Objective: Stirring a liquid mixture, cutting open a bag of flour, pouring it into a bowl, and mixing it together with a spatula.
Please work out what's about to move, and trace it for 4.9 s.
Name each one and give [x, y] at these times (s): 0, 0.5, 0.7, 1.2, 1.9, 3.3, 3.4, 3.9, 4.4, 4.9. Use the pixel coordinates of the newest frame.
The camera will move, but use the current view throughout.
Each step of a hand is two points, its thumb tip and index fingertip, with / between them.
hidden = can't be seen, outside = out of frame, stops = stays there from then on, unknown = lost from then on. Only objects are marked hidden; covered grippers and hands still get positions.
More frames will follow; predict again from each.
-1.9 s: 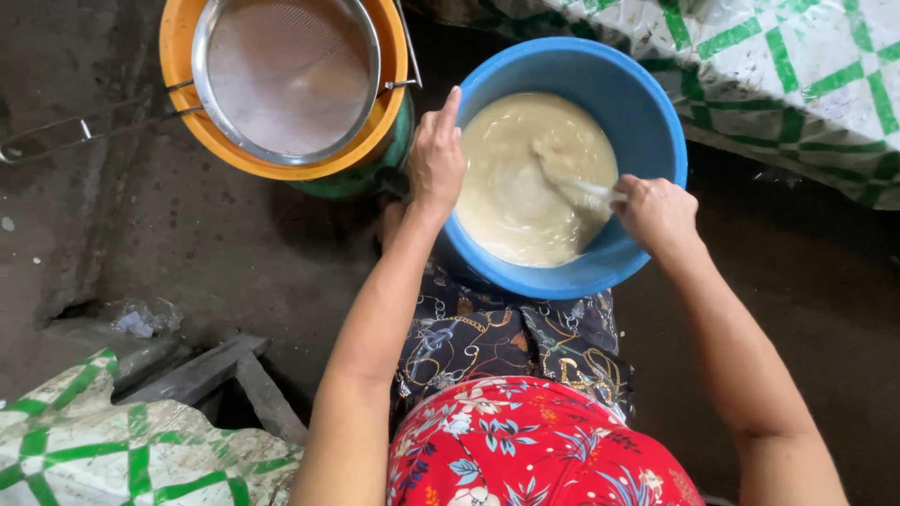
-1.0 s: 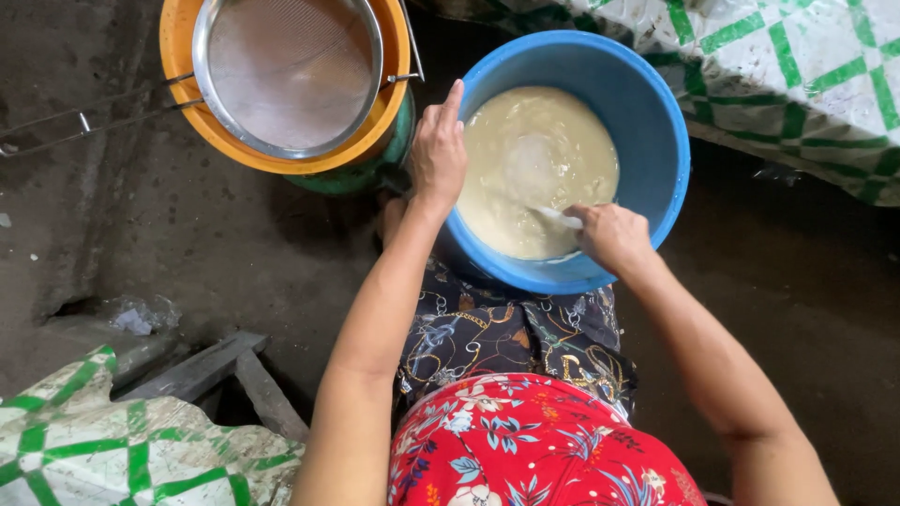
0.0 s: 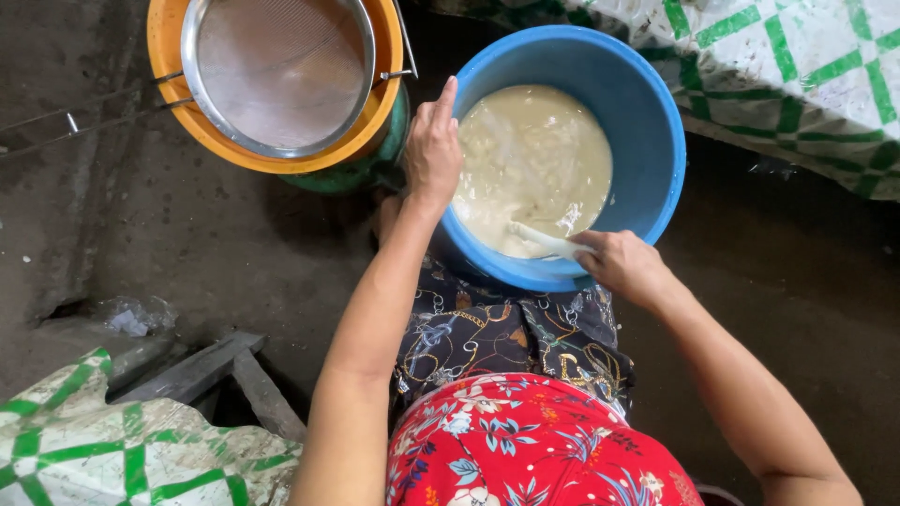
white slotted plastic spatula: [551, 243] [562, 155] [573, 168] [560, 236] [575, 134] [593, 144] [577, 176] [594, 133] [637, 183] [585, 115]
right hand: [581, 251]/[574, 241] [617, 183]/[611, 164] [627, 193]/[621, 188] [585, 256]/[599, 244] [625, 159]/[622, 149] [668, 173]/[654, 158] [667, 196]/[650, 180] [658, 150]/[646, 143] [697, 189]/[684, 181] [643, 132]/[649, 130]

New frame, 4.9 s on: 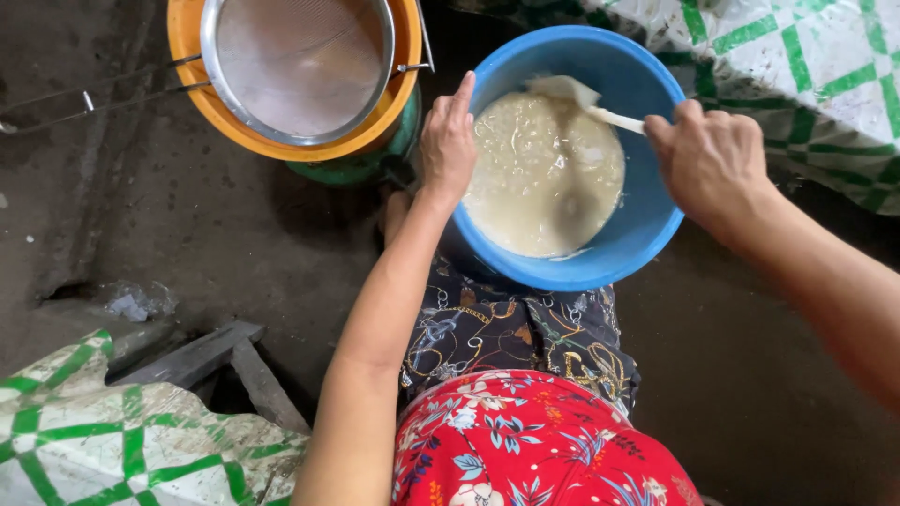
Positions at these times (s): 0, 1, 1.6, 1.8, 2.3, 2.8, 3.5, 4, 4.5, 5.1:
white slotted plastic spatula: [602, 115] [620, 175] [644, 165] [658, 184] [576, 141] [644, 167] [555, 139] [638, 150] [603, 210] [616, 134]
right hand: [659, 134]/[665, 133] [685, 177]/[679, 180] [703, 170]/[689, 167] [728, 187]/[712, 184] [636, 145]/[630, 143] [703, 171]/[697, 174] [622, 141]/[610, 132] [703, 152]/[694, 155] [699, 221]/[684, 210] [665, 138]/[660, 132]

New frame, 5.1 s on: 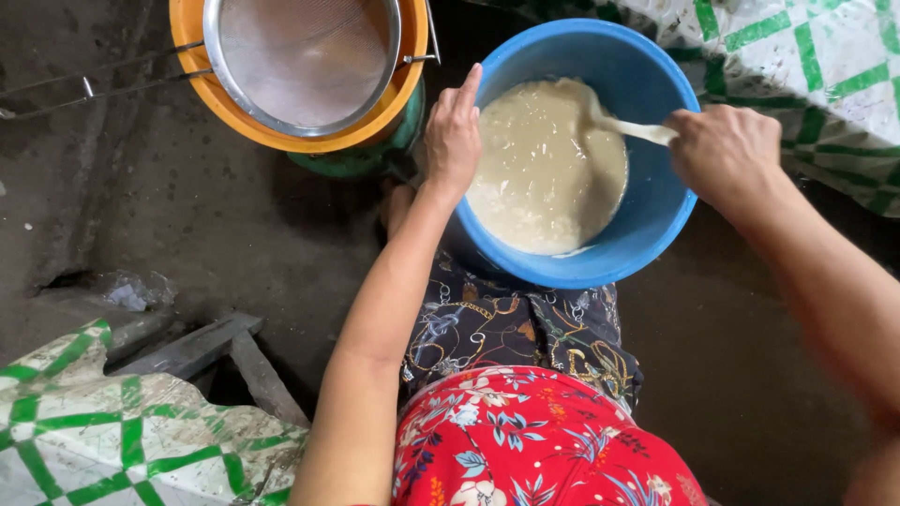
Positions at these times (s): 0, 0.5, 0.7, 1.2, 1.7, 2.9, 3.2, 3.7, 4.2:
white slotted plastic spatula: [624, 128] [670, 152] [608, 159] [651, 157] [584, 157] [595, 209] [555, 158] [623, 115] [642, 167]
right hand: [675, 133]/[670, 127] [755, 173]/[743, 154] [693, 158]/[672, 158] [716, 155]/[708, 161] [666, 151]/[648, 141] [686, 217]/[669, 202] [618, 157]/[612, 146] [682, 115]/[676, 106] [713, 171]/[728, 161]

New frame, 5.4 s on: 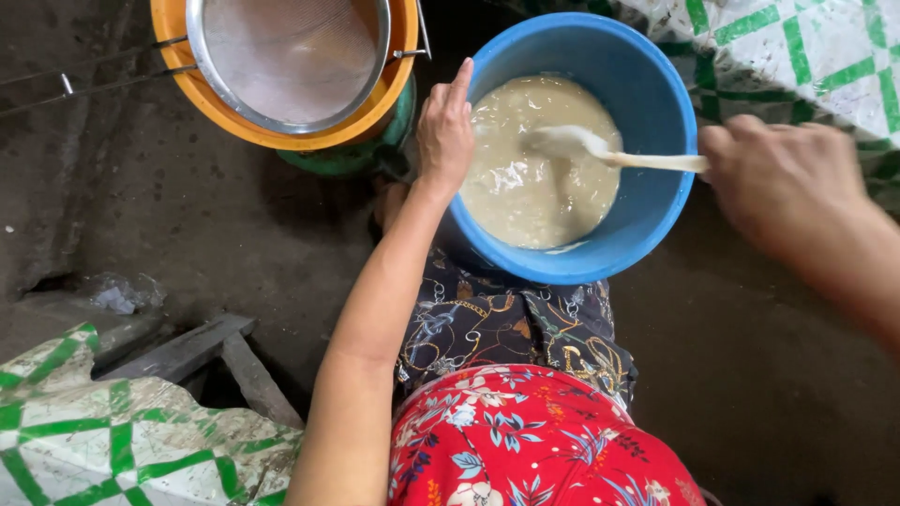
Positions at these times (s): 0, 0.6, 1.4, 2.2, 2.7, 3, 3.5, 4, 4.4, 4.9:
white slotted plastic spatula: [622, 159] [633, 129] [567, 122] [666, 157] [563, 143] [594, 103] [666, 167] [542, 143] [634, 134] [641, 129]
right hand: [708, 160]/[725, 158] [681, 125]/[703, 137] [625, 108]/[643, 116] [741, 145]/[762, 166] [628, 128]/[636, 126] [647, 90]/[662, 104] [733, 156]/[756, 167] [602, 125]/[615, 136] [688, 124]/[702, 141] [716, 134]/[722, 135]

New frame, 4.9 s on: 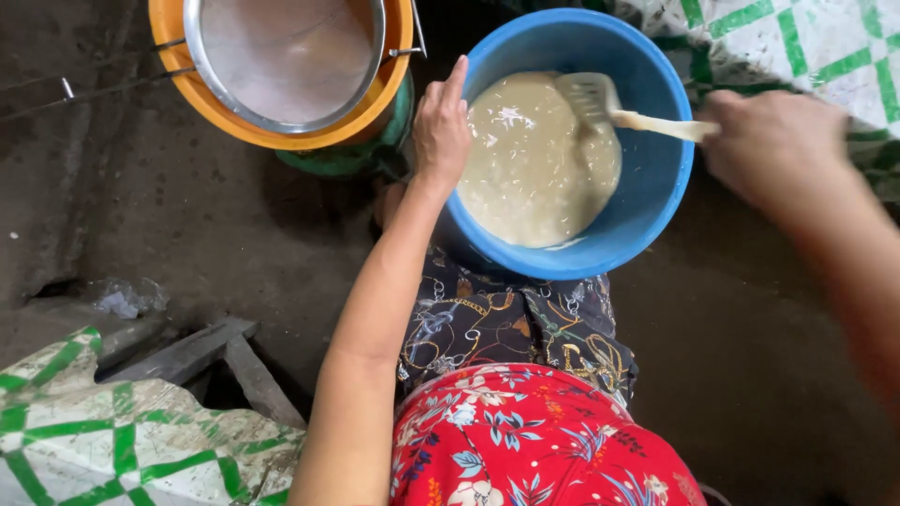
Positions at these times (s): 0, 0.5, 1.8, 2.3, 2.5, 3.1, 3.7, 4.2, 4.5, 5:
white slotted plastic spatula: [638, 122] [535, 177] [617, 175] [634, 190] [595, 228] [579, 200] [607, 111] [664, 133] [630, 164] [622, 123]
right hand: [714, 125]/[720, 126] [546, 188]/[552, 175] [673, 196]/[691, 185] [670, 197]/[687, 206] [633, 238]/[652, 236] [655, 200]/[659, 203] [647, 124]/[669, 122] [736, 159]/[761, 149] [699, 156]/[712, 170] [667, 127]/[689, 140]

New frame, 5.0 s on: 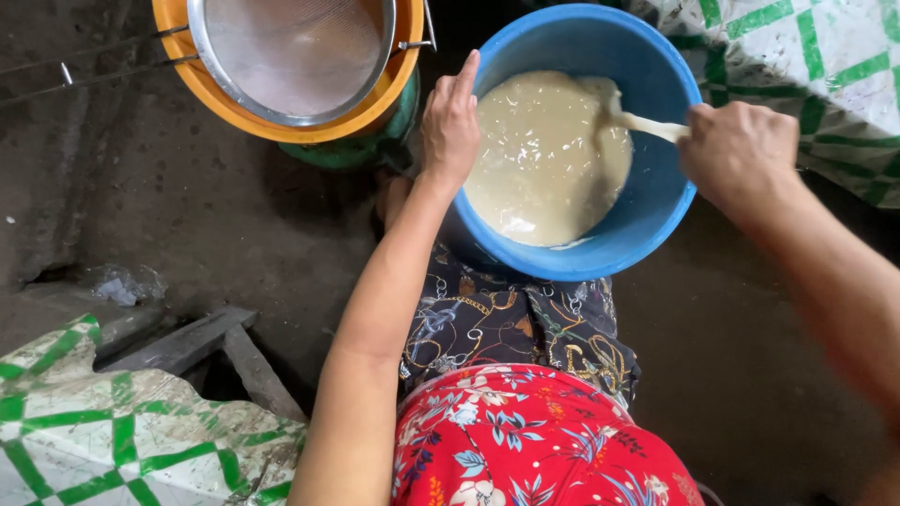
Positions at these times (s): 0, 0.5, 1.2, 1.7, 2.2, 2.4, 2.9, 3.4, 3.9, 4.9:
white slotted plastic spatula: [636, 124] [660, 136] [625, 104] [619, 143] [622, 111] [641, 125] [623, 153] [626, 117] [647, 161] [646, 163]
right hand: [682, 129]/[703, 143] [735, 158]/[764, 171] [683, 101]/[692, 125] [702, 158]/[710, 160] [671, 133]/[689, 132] [693, 151]/[702, 149] [699, 180]/[707, 186] [676, 135]/[684, 141] [709, 195]/[726, 189] [691, 164]/[708, 172]

